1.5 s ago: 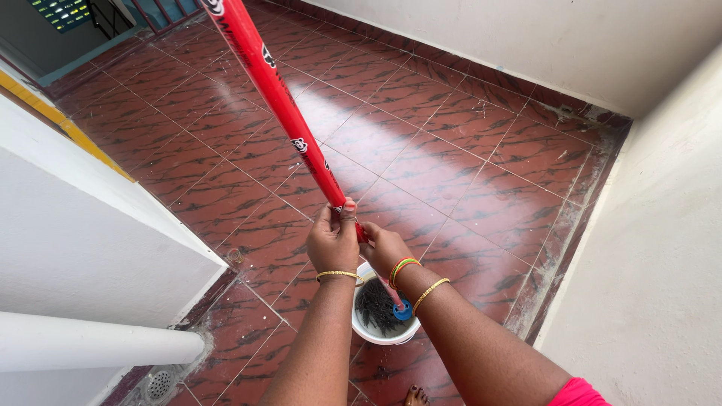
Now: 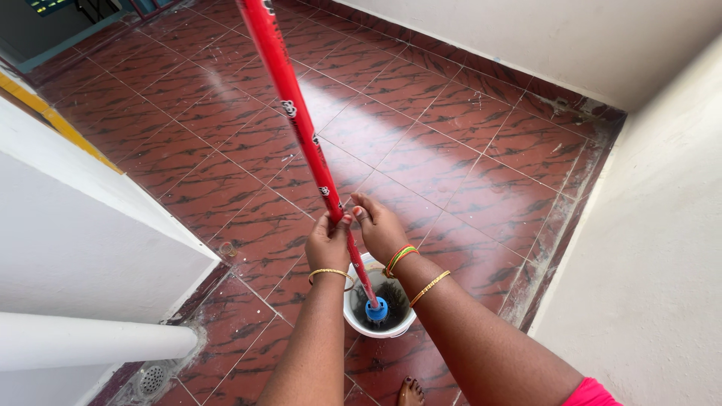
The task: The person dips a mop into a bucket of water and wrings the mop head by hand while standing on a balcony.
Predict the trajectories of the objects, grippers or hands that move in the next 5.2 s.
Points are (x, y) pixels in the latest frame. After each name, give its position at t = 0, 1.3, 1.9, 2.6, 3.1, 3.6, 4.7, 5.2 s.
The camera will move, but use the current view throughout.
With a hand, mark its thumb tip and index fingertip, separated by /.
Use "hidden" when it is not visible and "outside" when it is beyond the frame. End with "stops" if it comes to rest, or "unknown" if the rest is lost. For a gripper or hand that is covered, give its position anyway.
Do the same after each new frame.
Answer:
red-handled string mop: (332, 201) (353, 198) (343, 180) (336, 172) (331, 163) (331, 165) (317, 172) (321, 164)
left hand: (348, 218)/(344, 217) (356, 228)/(358, 218) (365, 225)/(364, 221) (364, 213)/(360, 206) (352, 210)/(348, 201) (354, 234)/(356, 225) (356, 210)/(348, 202) (350, 224)/(347, 212)
right hand: (357, 209)/(354, 196) (361, 214)/(357, 203) (351, 203)/(351, 191) (364, 239)/(366, 232) (356, 224)/(353, 216) (350, 213)/(346, 205) (358, 245)/(354, 237) (352, 223)/(347, 210)

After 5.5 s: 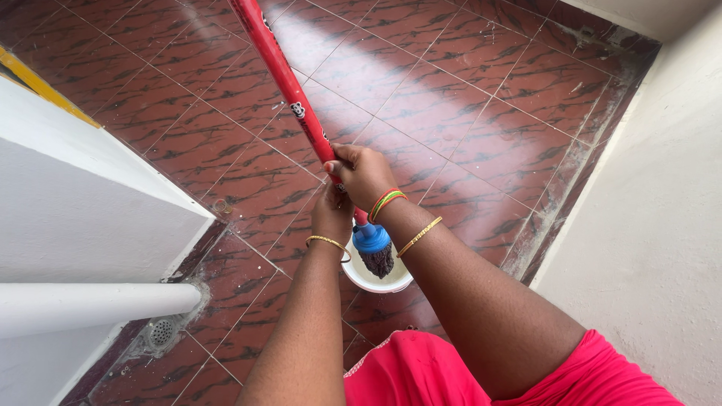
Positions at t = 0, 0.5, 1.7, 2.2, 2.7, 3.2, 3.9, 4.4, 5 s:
red-handled string mop: (298, 107) (277, 103) (229, 102) (234, 113) (230, 124) (230, 111) (238, 110) (246, 120) (257, 128)
left hand: (354, 188)/(352, 178) (344, 171)/(341, 171) (353, 161)/(348, 151) (345, 177)/(341, 166) (336, 171)/(331, 168) (346, 163)/(341, 163) (364, 171)/(342, 159) (364, 170)/(346, 157) (374, 164)/(351, 156)
right hand: (328, 165)/(330, 148) (362, 196)/(351, 171) (351, 170)/(348, 164) (370, 192)/(362, 170) (377, 219)/(374, 178) (352, 216)/(392, 177) (358, 203)/(381, 174) (370, 204)/(376, 187) (381, 190)/(388, 172)

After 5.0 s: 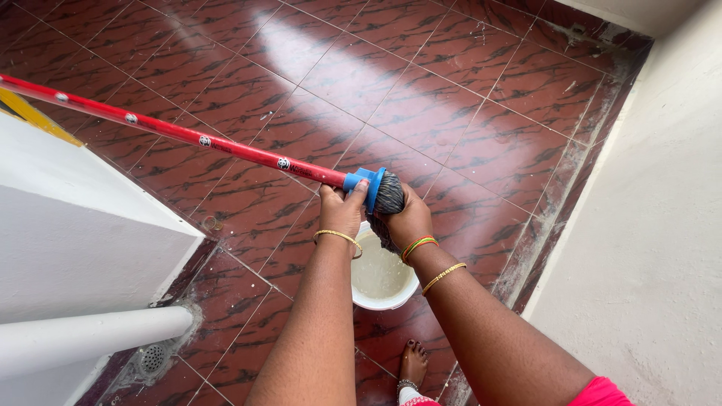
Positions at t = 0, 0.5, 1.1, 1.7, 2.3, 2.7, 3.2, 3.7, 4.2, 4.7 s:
red-handled string mop: (237, 150) (267, 187) (270, 185) (269, 174) (269, 165) (272, 164) (293, 169) (290, 163) (283, 175) (273, 181)
left hand: (365, 182)/(341, 173) (334, 184)/(333, 196) (392, 233)/(363, 203) (374, 195)/(351, 190) (372, 180)/(362, 181) (369, 186)/(367, 183) (398, 221)/(378, 193) (405, 219)/(384, 193) (379, 200)/(360, 186) (366, 186)/(354, 181)
right hand: (374, 209)/(381, 189) (359, 222)/(375, 201) (372, 179)/(371, 193) (355, 257)/(370, 196) (359, 220)/(367, 204) (363, 220)/(362, 203) (370, 207)/(376, 187) (387, 180)/(386, 186) (374, 235)/(381, 180) (368, 218)/(376, 172)

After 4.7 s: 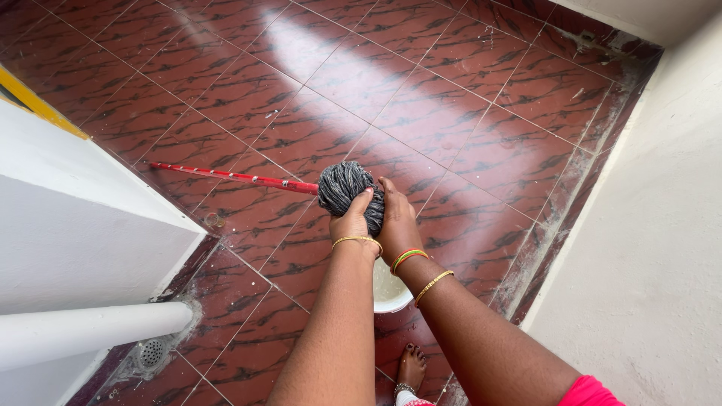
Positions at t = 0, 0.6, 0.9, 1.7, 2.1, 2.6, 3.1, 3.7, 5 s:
red-handled string mop: (276, 183) (279, 180) (278, 178) (269, 188) (269, 193) (269, 189) (269, 190) (273, 190) (267, 197)
left hand: (370, 190)/(357, 185) (370, 191)/(367, 189) (368, 188)/(365, 185) (343, 180)/(345, 180) (348, 187)/(348, 188) (349, 187)/(349, 188) (351, 190)/(349, 189) (353, 189)/(354, 190) (353, 202)/(347, 203)
right hand: (371, 222)/(380, 176) (375, 215)/(378, 196) (370, 215)/(373, 185) (376, 220)/(395, 168) (375, 221)/(387, 179) (376, 212)/(380, 200) (379, 212)/(378, 200) (381, 225)/(370, 200) (376, 192)/(371, 216)

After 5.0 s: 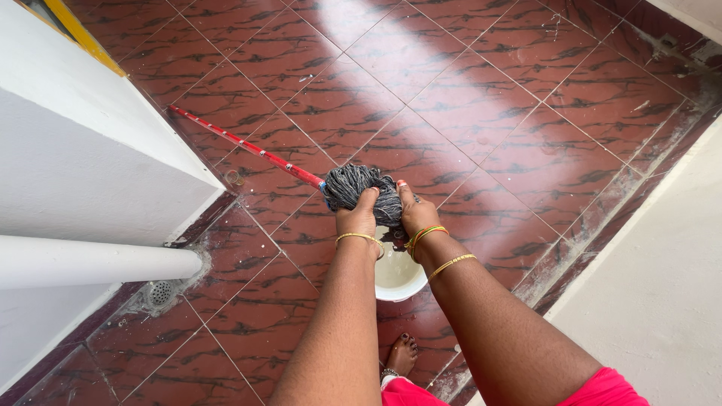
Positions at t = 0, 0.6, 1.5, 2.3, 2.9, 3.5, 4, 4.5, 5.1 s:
red-handled string mop: (288, 167) (288, 166) (287, 160) (273, 154) (261, 137) (251, 124) (260, 111) (233, 51) (273, 2)
left hand: (375, 187)/(368, 186) (379, 190)/(373, 192) (376, 177)/(369, 174) (369, 173)/(349, 161) (271, 162)/(289, 185) (293, 119)/(318, 130) (313, 101)/(339, 118) (348, 129)/(352, 134) (344, 138)/(344, 121)
right hand: (401, 180)/(391, 204) (410, 181)/(399, 205) (408, 162)/(401, 181) (322, 167)/(357, 134) (338, 154)/(341, 139) (352, 167)/(347, 149) (381, 144)/(374, 135) (351, 109)/(347, 92) (285, 69)/(308, 48)

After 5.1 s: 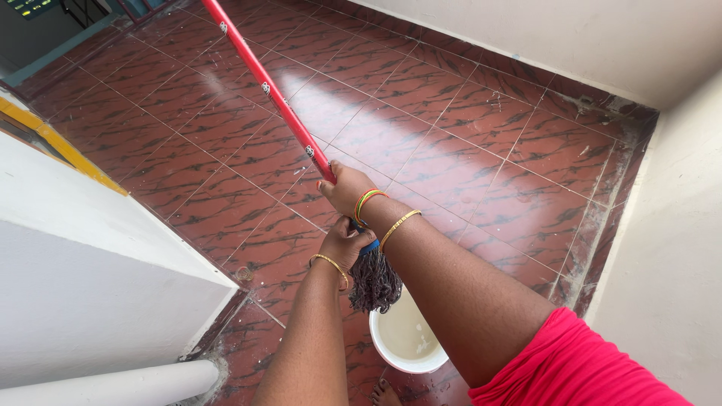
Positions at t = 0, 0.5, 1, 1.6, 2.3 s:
red-handled string mop: (305, 139) (307, 116) (328, 133) (362, 137) (357, 112)
left hand: (374, 232)/(368, 216) (356, 242)/(341, 224) (314, 216)/(305, 196) (336, 198)/(328, 171) (350, 191)/(344, 160)
right hand: (319, 185)/(332, 165) (301, 144)/(312, 133) (310, 148)/(319, 145) (328, 141)/(333, 162) (333, 131)/(345, 136)

